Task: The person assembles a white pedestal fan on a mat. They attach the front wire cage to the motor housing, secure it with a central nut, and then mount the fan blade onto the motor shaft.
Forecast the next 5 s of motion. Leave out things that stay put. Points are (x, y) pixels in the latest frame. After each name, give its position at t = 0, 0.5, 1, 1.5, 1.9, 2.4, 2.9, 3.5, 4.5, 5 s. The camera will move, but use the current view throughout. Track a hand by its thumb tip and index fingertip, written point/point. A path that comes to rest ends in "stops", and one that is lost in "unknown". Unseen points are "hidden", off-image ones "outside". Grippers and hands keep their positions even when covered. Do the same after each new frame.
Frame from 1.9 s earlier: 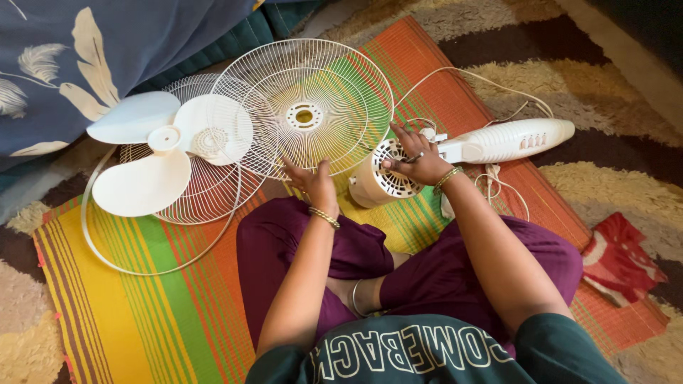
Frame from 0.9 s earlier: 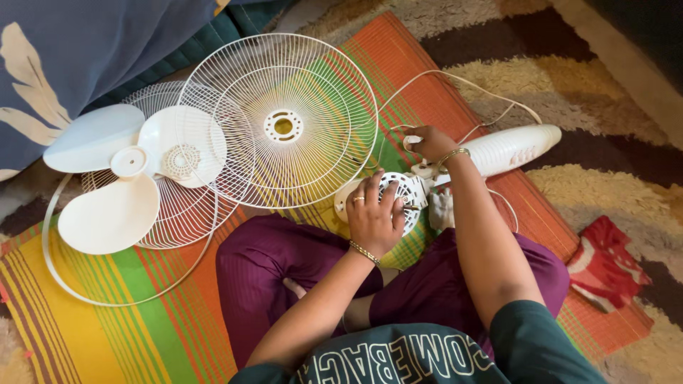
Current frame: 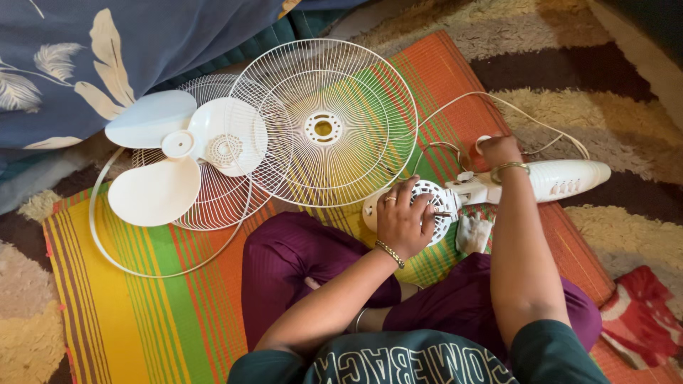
white wire fan cage with open hub: (322, 128) (322, 128) (331, 126) (393, 110) (455, 101) (445, 120) (420, 147) (421, 145) (403, 170) (415, 157)
white fan motor housing and column: (480, 190) (492, 190) (494, 190) (500, 194) (495, 200) (487, 189) (484, 192) (484, 191) (484, 190) (492, 192)
left hand: (429, 209)/(429, 197) (429, 209)/(426, 200) (427, 209)/(425, 201) (438, 223)/(427, 206) (428, 208)/(424, 201) (411, 182)/(402, 178) (415, 181)/(408, 175) (416, 174)/(409, 167) stops
right hand: (481, 153)/(480, 149) (418, 152)/(411, 144) (413, 143)/(412, 140) (472, 126)/(484, 100) (552, 138)/(584, 110) (565, 190)/(586, 153) (543, 191)/(558, 156) (549, 195)/(577, 160) (536, 172)/(538, 134) (547, 171)/(545, 139)

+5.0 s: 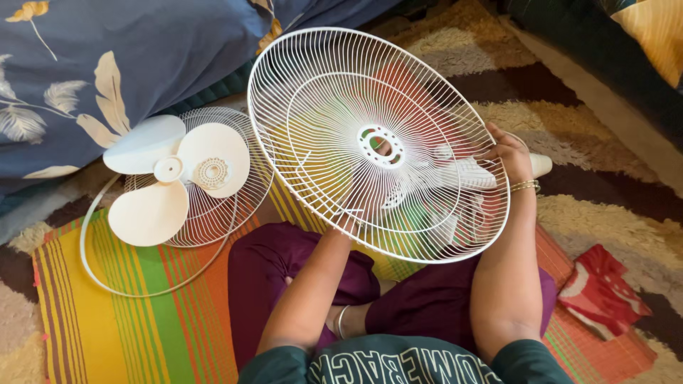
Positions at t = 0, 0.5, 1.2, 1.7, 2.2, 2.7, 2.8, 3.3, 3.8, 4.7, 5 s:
white wire fan cage with open hub: (380, 146) (390, 179) (372, 172) (388, 178) (385, 174) (383, 186) (384, 188) (373, 184) (369, 187) (346, 188) (350, 192)
white fan motor housing and column: (450, 175) (450, 176) (448, 177) (448, 177) (448, 177) (448, 177) (448, 177) (449, 171) (450, 156) (391, 130) (395, 131)
left hand: (386, 166)/(382, 159) (362, 211)/(375, 212) (256, 210)/(277, 192) (424, 194)/(415, 139) (396, 179)/(390, 149) (392, 189)/(385, 160) (394, 195)/(384, 161) (385, 181)/(369, 155) (370, 182)/(364, 159) (349, 186)/(334, 181) (356, 196)/(342, 177)
right hand: (492, 151)/(486, 126) (499, 162)/(496, 136) (482, 167)/(477, 140) (490, 170)/(492, 140) (483, 174)/(478, 169) (484, 190)/(476, 182) (483, 189)/(474, 181) (478, 147)/(478, 159) (479, 148)/(461, 165) (478, 126)/(437, 126) (449, 143)/(442, 136)

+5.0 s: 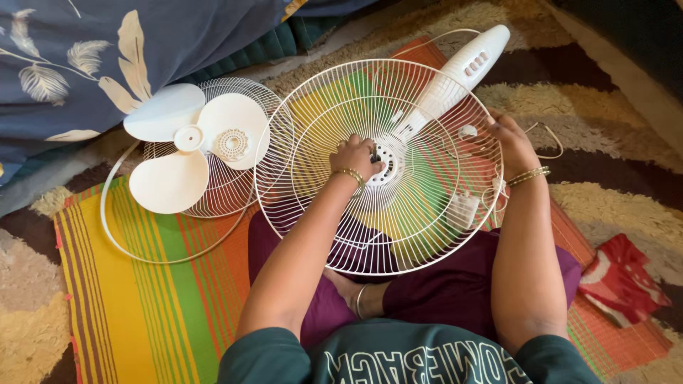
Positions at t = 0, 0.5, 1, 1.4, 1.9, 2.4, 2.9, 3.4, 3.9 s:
white wire fan cage with open hub: (380, 164) (391, 161) (390, 163) (390, 162) (391, 168) (396, 169) (397, 174) (393, 174) (389, 172)
white fan motor housing and column: (433, 103) (440, 107) (441, 105) (440, 103) (445, 100) (447, 100) (446, 102) (444, 98) (434, 93)
left hand: (385, 168)/(372, 149) (396, 169)/(380, 150) (394, 168)/(378, 146) (391, 168)/(377, 144) (392, 177)/(382, 162) (391, 169)/(388, 166) (398, 168)/(396, 166) (398, 166)/(393, 153) (396, 166)/(394, 153)
right hand: (490, 118)/(482, 112) (504, 139)/(501, 132) (503, 143)/(501, 133) (500, 140)/(497, 129) (492, 135)/(490, 121) (502, 136)/(502, 124) (455, 147)/(459, 110) (396, 220)/(401, 150) (393, 216)/(399, 149)

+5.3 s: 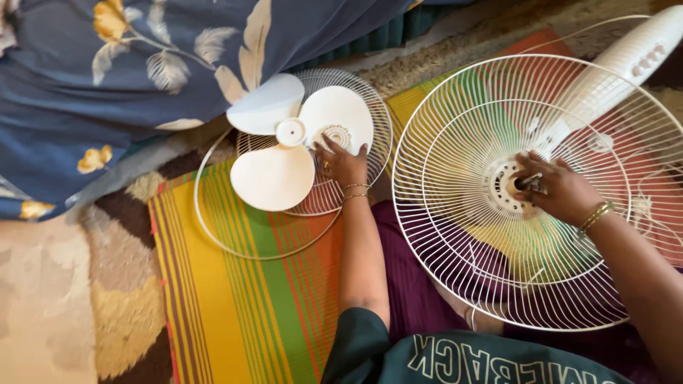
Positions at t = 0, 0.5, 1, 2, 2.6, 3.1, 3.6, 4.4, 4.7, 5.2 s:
white wire fan cage with open hub: (518, 187) (516, 192) (503, 196) (502, 188) (503, 184) (504, 183) (511, 194) (507, 197) (514, 198) (521, 197)
white fan motor housing and column: (587, 98) (587, 98) (584, 113) (594, 119) (595, 121) (596, 136) (606, 152) (611, 114) (623, 108) (631, 102)
round white perforated lock nut: (334, 139) (332, 145) (507, 187) (532, 189) (533, 186) (529, 189) (539, 200) (525, 179) (518, 197) (527, 196)
left hand: (366, 146)/(321, 136) (351, 144)/(307, 142) (514, 210)/(485, 148) (529, 213)/(538, 161) (526, 208)/(532, 157) (518, 203)/(540, 161) (523, 214)/(545, 183) (528, 183)/(524, 166) (537, 184)/(530, 170) (542, 188)/(529, 172)
right hand: (514, 195)/(514, 160) (515, 199)/(510, 169) (499, 195)/(499, 161) (490, 194)/(490, 170) (491, 197)/(491, 172) (498, 193)/(495, 180) (502, 206)/(499, 184) (550, 199)/(538, 173) (527, 208)/(530, 168) (511, 221)/(526, 168)

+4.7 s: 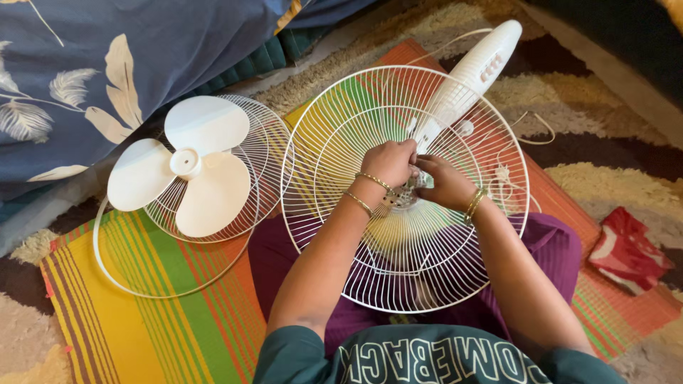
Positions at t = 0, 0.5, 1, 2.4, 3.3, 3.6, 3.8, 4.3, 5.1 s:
white wire fan cage with open hub: (403, 187) (407, 185) (410, 185) (413, 181) stops
white fan motor housing and column: (454, 100) (454, 97) (455, 94) (463, 99) (466, 101) (472, 101) (472, 94) (461, 101) (466, 99)
round white perforated lock nut: (400, 186) (407, 185) (409, 182) (412, 184) (409, 189) (410, 190) (412, 184) (416, 191) (414, 190)
left hand: (417, 171)/(409, 160) (419, 174)/(407, 162) (417, 176)/(406, 163) (417, 178)/(409, 172) (417, 181)/(407, 176) (419, 182)/(408, 177) (422, 177)/(410, 173) (422, 180)/(410, 176) (416, 175)/(405, 174)
right hand: (415, 193)/(412, 158) (406, 207)/(409, 159) (418, 187)/(439, 187) (417, 182)/(413, 162) (413, 211)/(409, 172) (402, 211)/(418, 167) (394, 205)/(431, 175) (409, 208)/(421, 161) (409, 214)/(409, 155)

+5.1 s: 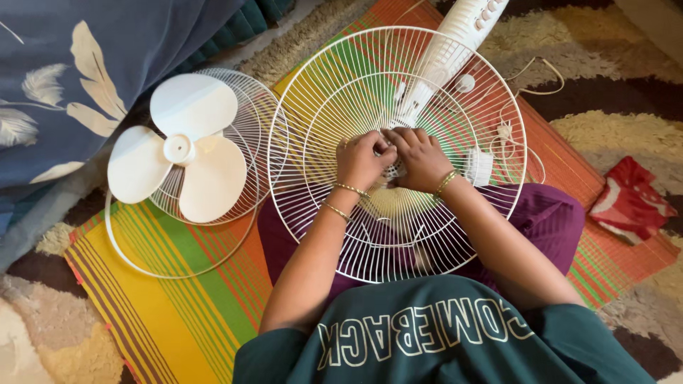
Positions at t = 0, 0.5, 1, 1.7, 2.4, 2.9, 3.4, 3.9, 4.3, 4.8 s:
white fan motor housing and column: (441, 64) (442, 66) (447, 65) (456, 72) (459, 77) (466, 76) (466, 77) (467, 79) (466, 77) (473, 80)
right hand: (389, 189)/(385, 128) (375, 187)/(389, 121) (381, 190)/(395, 135) (387, 190)/(387, 132) (368, 182)/(401, 143) (394, 187)/(387, 137) (385, 188)/(405, 142) (400, 192)/(384, 138) (401, 186)/(386, 137) (382, 187)/(395, 136)

